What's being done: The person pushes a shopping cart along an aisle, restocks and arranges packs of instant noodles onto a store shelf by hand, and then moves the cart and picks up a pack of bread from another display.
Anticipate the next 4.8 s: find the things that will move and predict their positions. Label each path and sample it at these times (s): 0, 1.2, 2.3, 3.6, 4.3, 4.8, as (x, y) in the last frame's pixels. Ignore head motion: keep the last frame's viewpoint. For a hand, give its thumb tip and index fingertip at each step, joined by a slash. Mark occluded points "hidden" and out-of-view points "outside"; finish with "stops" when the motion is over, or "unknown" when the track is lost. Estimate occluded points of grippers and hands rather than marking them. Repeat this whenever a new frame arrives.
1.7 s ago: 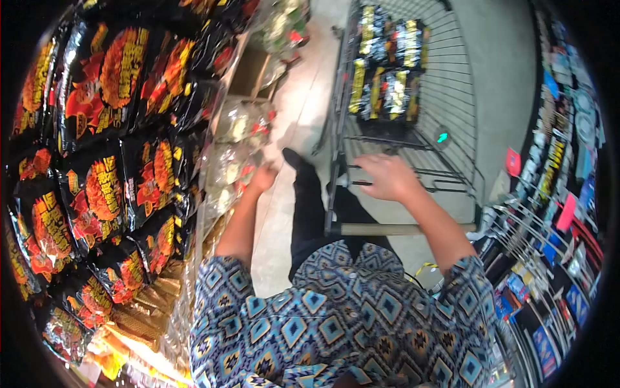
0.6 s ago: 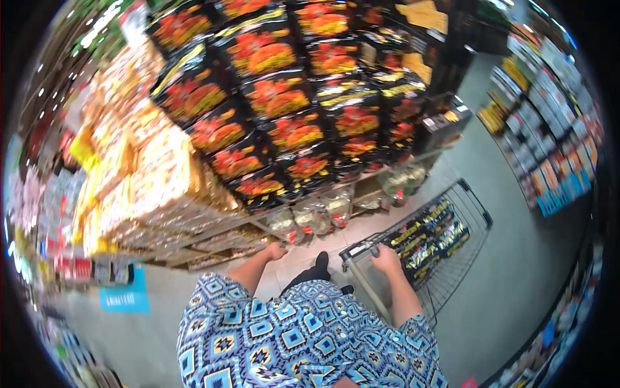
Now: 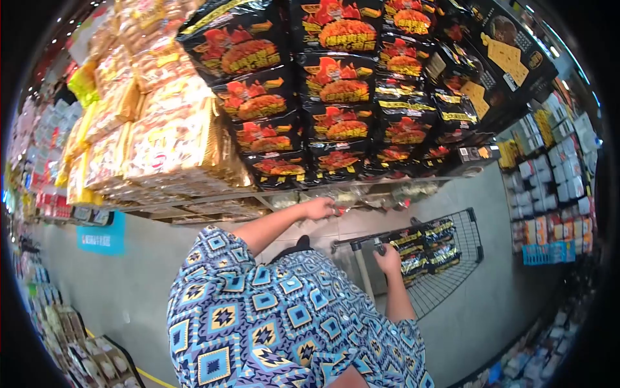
wire shopping cart: (417, 260) (420, 255) (423, 258) (437, 249) (438, 241) (437, 249)
left hand: (334, 213)/(334, 209) (362, 153)/(361, 158) outside (391, 84)/(396, 72) (283, 244)/(278, 245) (328, 232)/(320, 235)

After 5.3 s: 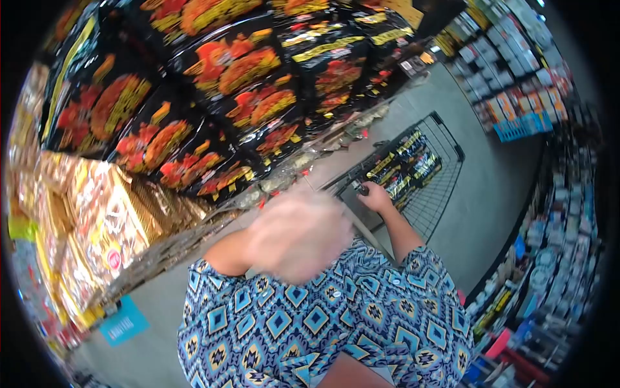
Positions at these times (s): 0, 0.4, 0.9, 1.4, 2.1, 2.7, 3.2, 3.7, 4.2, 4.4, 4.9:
left hand: (307, 242)/(311, 238) outside outside (426, 372)/(426, 383) (361, 138)/(366, 159) (378, 163)/(369, 158) (378, 166)/(360, 158) (263, 214)/(258, 215) (274, 215)/(272, 218) (282, 209)/(280, 212) (269, 221)/(266, 225)

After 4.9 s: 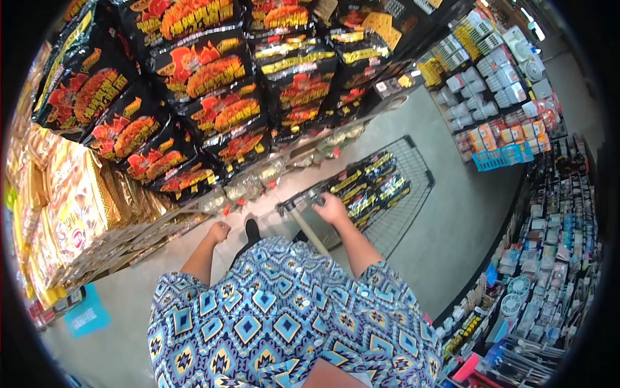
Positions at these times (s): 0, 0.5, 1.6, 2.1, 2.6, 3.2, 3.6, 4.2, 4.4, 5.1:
wire shopping cart: (368, 196) (370, 199) (363, 197) (368, 203) (372, 203) (370, 189) (366, 183) (370, 183) (381, 182) (392, 182)
left hand: (230, 227)/(228, 230) (238, 225)/(236, 227) (256, 226)/(254, 230) (298, 224)/(292, 225) (290, 222)/(288, 229) (227, 234)/(225, 238) (249, 213)/(249, 214) (244, 219)/(243, 222) (252, 195)/(253, 194) (172, 130)/(143, 114)
right hand: (314, 206)/(322, 196) (320, 207)/(328, 198) (333, 214)/(336, 210) (327, 216)/(332, 208) (319, 209)/(329, 193) (324, 197)/(330, 191) (326, 200)/(331, 191) (328, 195)/(333, 188) (332, 189)/(339, 182) (341, 178)/(348, 172)

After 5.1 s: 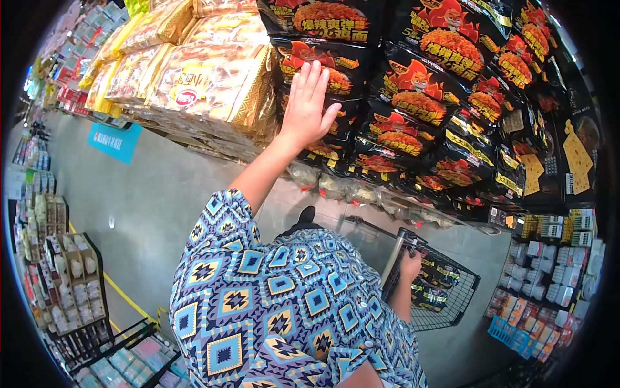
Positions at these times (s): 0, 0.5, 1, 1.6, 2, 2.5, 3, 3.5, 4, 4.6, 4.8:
left hand: (336, 106)/(326, 71) (329, 101)/(301, 66) unknown

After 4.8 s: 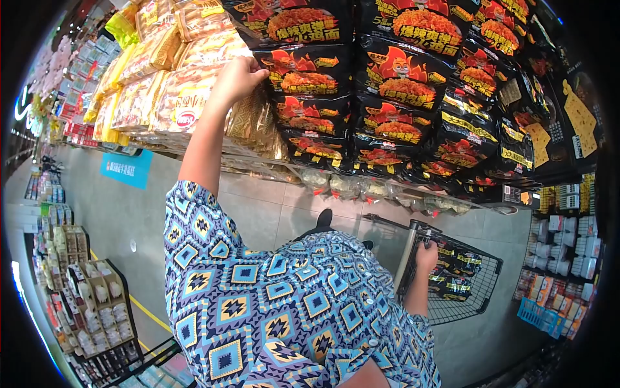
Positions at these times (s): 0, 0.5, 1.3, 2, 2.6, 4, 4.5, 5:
wire shopping cart: (455, 277) (454, 279) (453, 278) (453, 277) (452, 275) (452, 281) (443, 281) (448, 286)
left hand: (266, 74)/(255, 73) (261, 72)/(252, 72) (310, 86)/(309, 80) (330, 127)/(312, 94) (314, 121)/(292, 95) (384, 106)/(385, 79) (392, 222)/(398, 218) (394, 236)/(405, 219)

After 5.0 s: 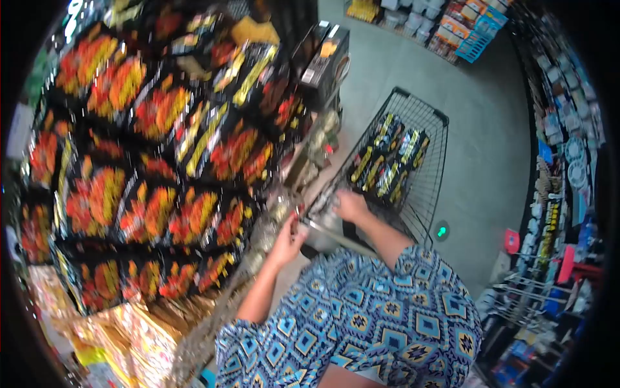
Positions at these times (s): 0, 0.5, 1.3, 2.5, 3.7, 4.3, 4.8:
wire shopping cart: (387, 175) (400, 170) (409, 161) (402, 168) stops
black instant noodle multipack: (390, 181) (390, 181) (405, 175) stops
left hand: (304, 235)/(293, 216) (321, 207)/(318, 210) (329, 203)/(329, 198) (328, 204)/(330, 199) (325, 208)/(325, 202) stops
right hand: (333, 209)/(339, 198) (340, 212)/(338, 196) (388, 194)/(397, 191) (400, 189)/(399, 190) (421, 144)/(431, 149) (422, 151)/(422, 155) (424, 146)/(428, 147)

